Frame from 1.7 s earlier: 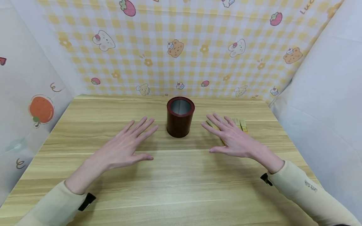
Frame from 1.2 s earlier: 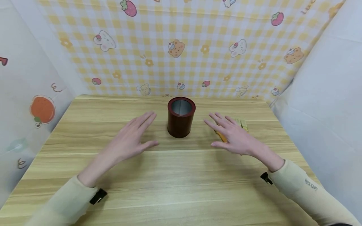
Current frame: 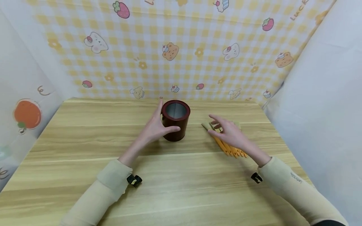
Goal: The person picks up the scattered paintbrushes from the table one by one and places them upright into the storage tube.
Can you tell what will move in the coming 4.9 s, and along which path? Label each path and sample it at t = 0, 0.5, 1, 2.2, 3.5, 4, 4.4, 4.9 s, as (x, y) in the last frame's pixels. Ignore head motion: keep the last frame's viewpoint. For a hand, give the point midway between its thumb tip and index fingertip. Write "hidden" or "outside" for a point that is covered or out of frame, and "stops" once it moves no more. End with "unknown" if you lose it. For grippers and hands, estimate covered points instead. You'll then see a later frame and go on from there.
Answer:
dark red cylindrical storage tube: (175, 121) (174, 121) (173, 127) (174, 136) stops
orange-handled paintbrush: (215, 139) (215, 139) (213, 139) (211, 113) (184, 116) (174, 132) stops
left hand: (169, 112) (171, 115) (171, 121) (169, 132) stops
right hand: (207, 124) (209, 129) (209, 133) (209, 107) (186, 111) (191, 107) (205, 104) (213, 118)

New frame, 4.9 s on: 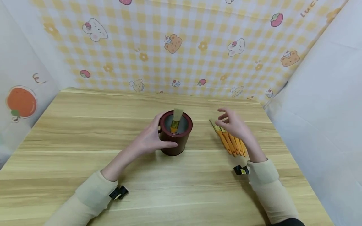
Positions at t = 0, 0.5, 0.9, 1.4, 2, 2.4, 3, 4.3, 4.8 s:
orange-handled paintbrush: (221, 136) (221, 136) (217, 136) (216, 137) (216, 125) (215, 106) (199, 100) (177, 129) (177, 129)
right hand: (215, 116) (215, 124) (214, 130) (214, 131) (215, 118) (218, 100) (204, 94) (209, 98) (219, 112)

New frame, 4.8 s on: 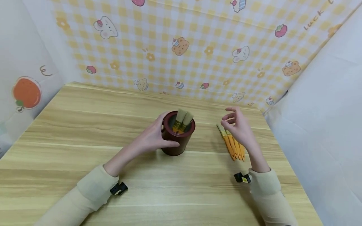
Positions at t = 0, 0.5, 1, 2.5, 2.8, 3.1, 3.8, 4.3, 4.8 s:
orange-handled paintbrush: (227, 141) (227, 141) (226, 140) (226, 123) (231, 114) (233, 108) (206, 105) (179, 128) (179, 128)
right hand: (222, 115) (222, 126) (223, 134) (226, 117) (232, 109) (235, 102) (208, 100) (200, 107) (213, 103)

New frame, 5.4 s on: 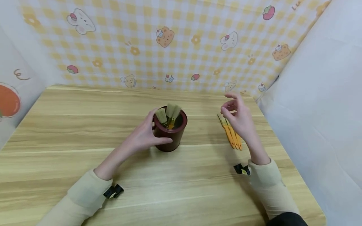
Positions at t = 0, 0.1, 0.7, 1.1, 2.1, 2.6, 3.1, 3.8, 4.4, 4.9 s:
orange-handled paintbrush: (227, 130) (227, 130) (227, 130) (227, 130) (223, 129) (223, 117) (224, 98) (195, 96) (171, 122) (171, 122)
right hand: (222, 101) (224, 102) (225, 113) (223, 117) (222, 124) (223, 111) (224, 94) (197, 92) (185, 99) (194, 94)

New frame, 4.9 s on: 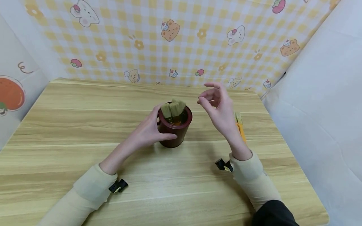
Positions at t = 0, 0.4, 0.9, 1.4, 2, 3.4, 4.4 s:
orange-handled paintbrush: (237, 129) (237, 129) (237, 129) (237, 129) (237, 129) (234, 121) (233, 88)
right hand: (200, 91) (212, 94) (225, 98) (234, 100) (234, 113) (232, 120) (228, 89)

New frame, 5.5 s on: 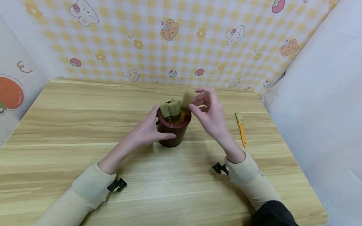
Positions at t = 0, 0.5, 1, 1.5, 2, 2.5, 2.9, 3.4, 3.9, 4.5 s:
orange-handled paintbrush: (242, 129) (242, 129) (242, 129) (242, 129) (242, 129) (242, 129) (242, 128) (242, 124) (239, 104) (213, 92)
right hand: (191, 98) (199, 92) (216, 96) (234, 102) (241, 111) (243, 120) (241, 124) (241, 118) (238, 99) (213, 89)

